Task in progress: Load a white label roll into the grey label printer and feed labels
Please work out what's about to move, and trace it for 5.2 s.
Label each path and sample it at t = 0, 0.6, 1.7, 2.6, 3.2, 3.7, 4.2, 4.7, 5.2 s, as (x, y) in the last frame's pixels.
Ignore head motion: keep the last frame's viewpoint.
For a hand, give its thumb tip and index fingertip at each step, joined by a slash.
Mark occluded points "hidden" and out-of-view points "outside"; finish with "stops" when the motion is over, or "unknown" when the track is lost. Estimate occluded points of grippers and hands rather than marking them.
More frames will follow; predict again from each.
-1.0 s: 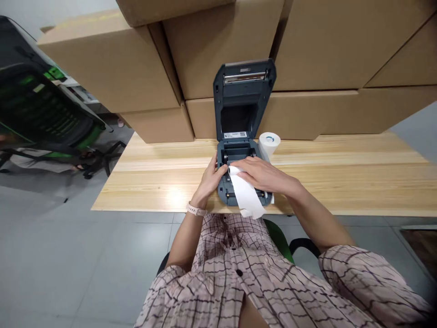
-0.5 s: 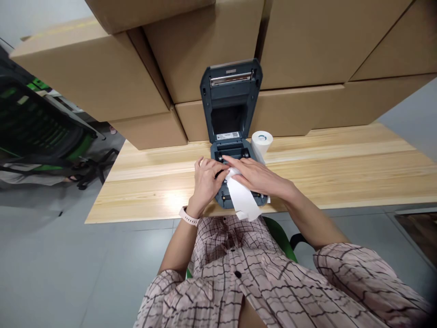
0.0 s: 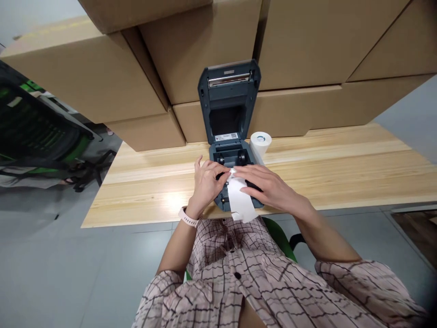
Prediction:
grey label printer: (231, 151) (231, 151) (235, 172) (236, 173) (240, 168) (233, 151) stops
small white label roll: (236, 178) (237, 176) hidden hidden hidden (235, 175) (235, 175) (247, 173) (283, 173)
left hand: (229, 172)/(231, 173) (235, 180)/(234, 174) (228, 183)/(208, 162) (248, 213)/(248, 228) (207, 185)/(209, 167) (222, 167)/(214, 150) (222, 168)/(214, 152) (214, 173)/(208, 145) (216, 173)/(210, 146)
right hand: (241, 188)/(231, 175) (249, 185)/(246, 184) (258, 185)/(243, 168) (260, 190)/(238, 181) (280, 187)/(271, 156) (249, 99)/(270, 55) (235, 144)/(229, 137) (253, 180)/(232, 162) (284, 175)/(271, 154)

